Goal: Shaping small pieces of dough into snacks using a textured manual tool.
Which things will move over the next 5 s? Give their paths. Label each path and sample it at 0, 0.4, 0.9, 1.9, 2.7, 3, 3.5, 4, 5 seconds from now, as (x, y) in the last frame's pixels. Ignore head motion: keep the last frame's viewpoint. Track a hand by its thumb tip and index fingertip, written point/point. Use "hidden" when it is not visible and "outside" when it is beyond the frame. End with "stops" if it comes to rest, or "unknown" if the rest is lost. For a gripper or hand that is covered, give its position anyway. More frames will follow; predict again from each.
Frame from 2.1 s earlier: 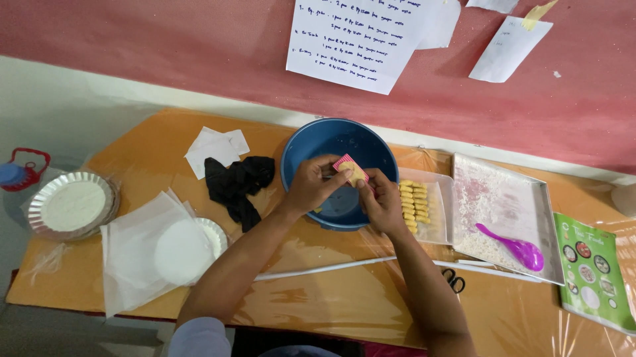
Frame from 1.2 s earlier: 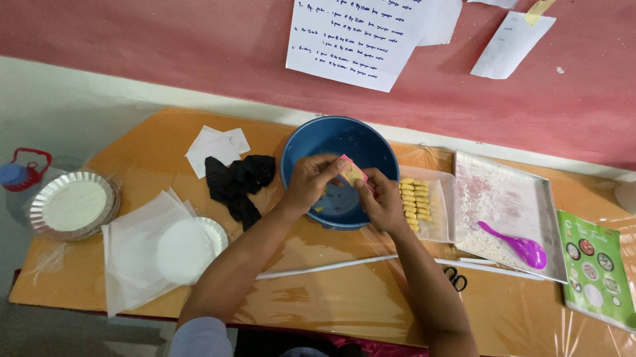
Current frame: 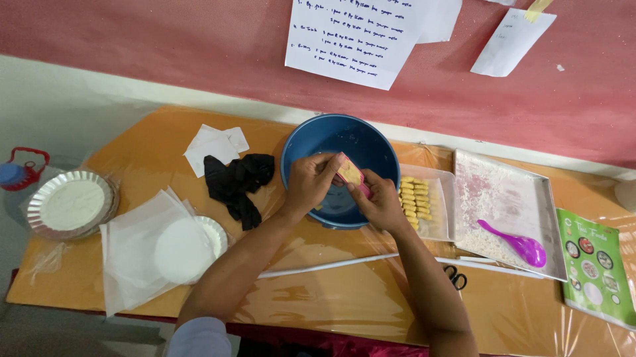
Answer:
pink ridged paddle: (351, 173) (351, 172) (349, 170) (343, 160) stops
small yellow dough piece: (350, 173) (349, 172) (348, 170) (338, 154) (332, 157) (337, 155) (336, 156) (337, 157) (339, 161)
left hand: (342, 155)/(347, 161) (341, 155)/(347, 159) (340, 154)/(345, 158) (350, 161)/(349, 165) (347, 164)/(340, 177) (353, 165)/(347, 172) (352, 164)/(347, 174) (353, 167)/(346, 173) (356, 175)/(327, 126)

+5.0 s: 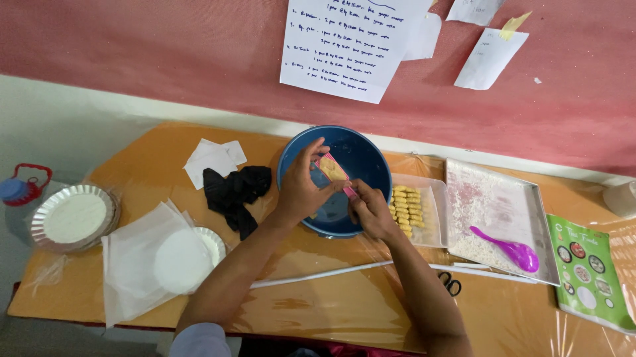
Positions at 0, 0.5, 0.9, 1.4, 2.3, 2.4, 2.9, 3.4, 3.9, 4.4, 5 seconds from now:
small yellow dough piece: (333, 171) (332, 169) (331, 172) (326, 168) (322, 165) (322, 163) (323, 167) (322, 159) (326, 157) (324, 159) (343, 150)
left hand: (349, 184)/(321, 138) (347, 181)/(316, 133) (350, 190)/(321, 135) (343, 177)/(312, 131) (335, 168)/(308, 130) (332, 165)/(306, 128) (340, 178)/(318, 136) (325, 160)/(310, 133) (298, 141)/(308, 137) (312, 152)/(315, 145) (336, 176)/(337, 176)
right hand: (353, 198)/(340, 196) (354, 198)/(341, 196) (351, 198)/(339, 196) (351, 198)/(339, 197) (351, 198)/(338, 197) (351, 199)/(337, 198) (350, 197)/(336, 196) (351, 200)/(336, 195) (351, 199)/(337, 192) (348, 204)/(334, 192) (330, 200)/(327, 189)

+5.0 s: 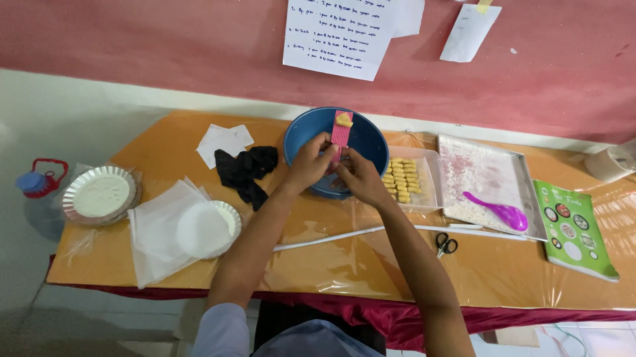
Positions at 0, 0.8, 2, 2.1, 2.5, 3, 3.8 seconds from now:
pink ridged paddle: (341, 133) (330, 150) (329, 147) (329, 148) (329, 149) (326, 143) (328, 141)
blue plastic bowl: (336, 153) (336, 153) (336, 153) (336, 153) (336, 153) (336, 153) (334, 190)
small yellow dough piece: (344, 120) (344, 152) (418, 194) (418, 195) (416, 196) hidden hidden
left hand: (339, 144)/(340, 145) (320, 147)/(313, 160) (315, 146)/(312, 156) (315, 148)/(312, 156) (316, 148)/(313, 156) (311, 145)/(310, 153) (314, 145)/(313, 150)
right hand: (334, 167)/(331, 158) (335, 162)/(338, 145) (420, 201)/(420, 194) (419, 200)/(419, 195) (418, 201)/(417, 199) (398, 186)/(391, 170) (348, 232)/(341, 213)

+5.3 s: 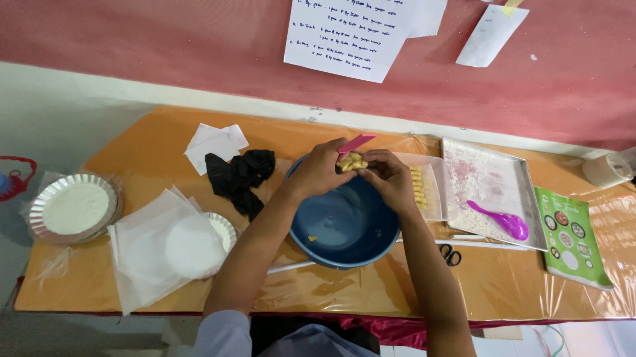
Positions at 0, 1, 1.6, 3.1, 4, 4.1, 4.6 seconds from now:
pink ridged paddle: (356, 143) (359, 147) (349, 138) (355, 163) (368, 169) stops
yellow dough lump: (351, 162) (349, 171) (345, 162) (356, 210) stops
small yellow dough piece: hidden hidden (393, 165) (361, 171) (370, 168) stops
left hand: (357, 175)/(340, 163) (354, 178)/(342, 167) (346, 170)/(336, 160) (353, 178)/(347, 181) (352, 184)/(366, 175) (352, 183)/(363, 178) (358, 182)/(367, 185)
right hand: (356, 170)/(363, 158) (359, 171)/(366, 166) (378, 159)/(385, 157) (353, 175)/(363, 164) (368, 167)/(362, 170) (368, 168)/(361, 174) (372, 168)/(366, 175)

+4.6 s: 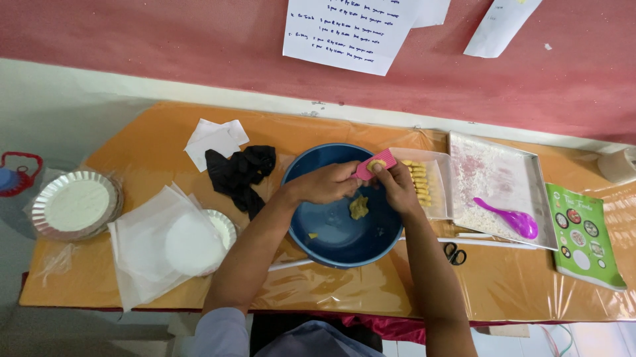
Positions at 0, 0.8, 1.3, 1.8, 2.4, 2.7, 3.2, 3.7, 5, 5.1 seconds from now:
pink ridged paddle: (375, 166) (379, 168) (383, 167) (389, 166) (391, 167) (386, 160) (386, 162) (390, 168) (387, 162) (388, 163)
small yellow dough piece: (377, 166) (383, 167) (387, 166) (394, 165) (395, 167) (388, 160) (387, 163) (391, 170) (392, 162) (392, 162)
left hand: (360, 178)/(370, 181) (364, 182)/(379, 175) (364, 184)/(377, 175) (364, 176)/(375, 174) (368, 177)/(374, 185) (363, 169)/(368, 189) (363, 174)/(367, 191) (369, 179)/(374, 194) (370, 174)/(377, 185) (370, 174)/(376, 186)
right hand: (375, 164)/(369, 170) (375, 162)/(370, 182) (379, 160)/(372, 178) (391, 158)/(379, 175) (382, 161)/(380, 177) (395, 166)/(376, 182) (389, 165)/(379, 186) (395, 161)/(374, 184) (384, 159)/(375, 186) (383, 158)/(375, 187)

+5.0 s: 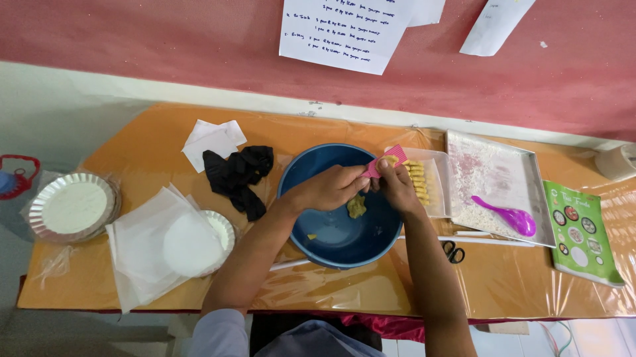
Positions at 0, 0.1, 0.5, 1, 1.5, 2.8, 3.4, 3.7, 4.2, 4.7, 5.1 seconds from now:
left hand: (368, 173)/(375, 185) (368, 174)/(374, 185) (368, 174)/(374, 184) (368, 175)/(378, 170) (369, 177)/(378, 174) (368, 174)/(375, 168) (366, 179)/(373, 169) (366, 178)/(374, 168) (369, 176)/(375, 176) (367, 179)/(374, 168) (373, 175)/(367, 182)
right hand: (382, 158)/(372, 185) (381, 157)/(373, 186) (376, 161)/(372, 184) (370, 164)/(373, 185) (374, 161)/(373, 184) (380, 160)/(373, 182) (379, 161)/(378, 175) (383, 158)/(375, 172) (379, 160)/(376, 181) (377, 162)/(378, 179) (387, 159)/(376, 166)

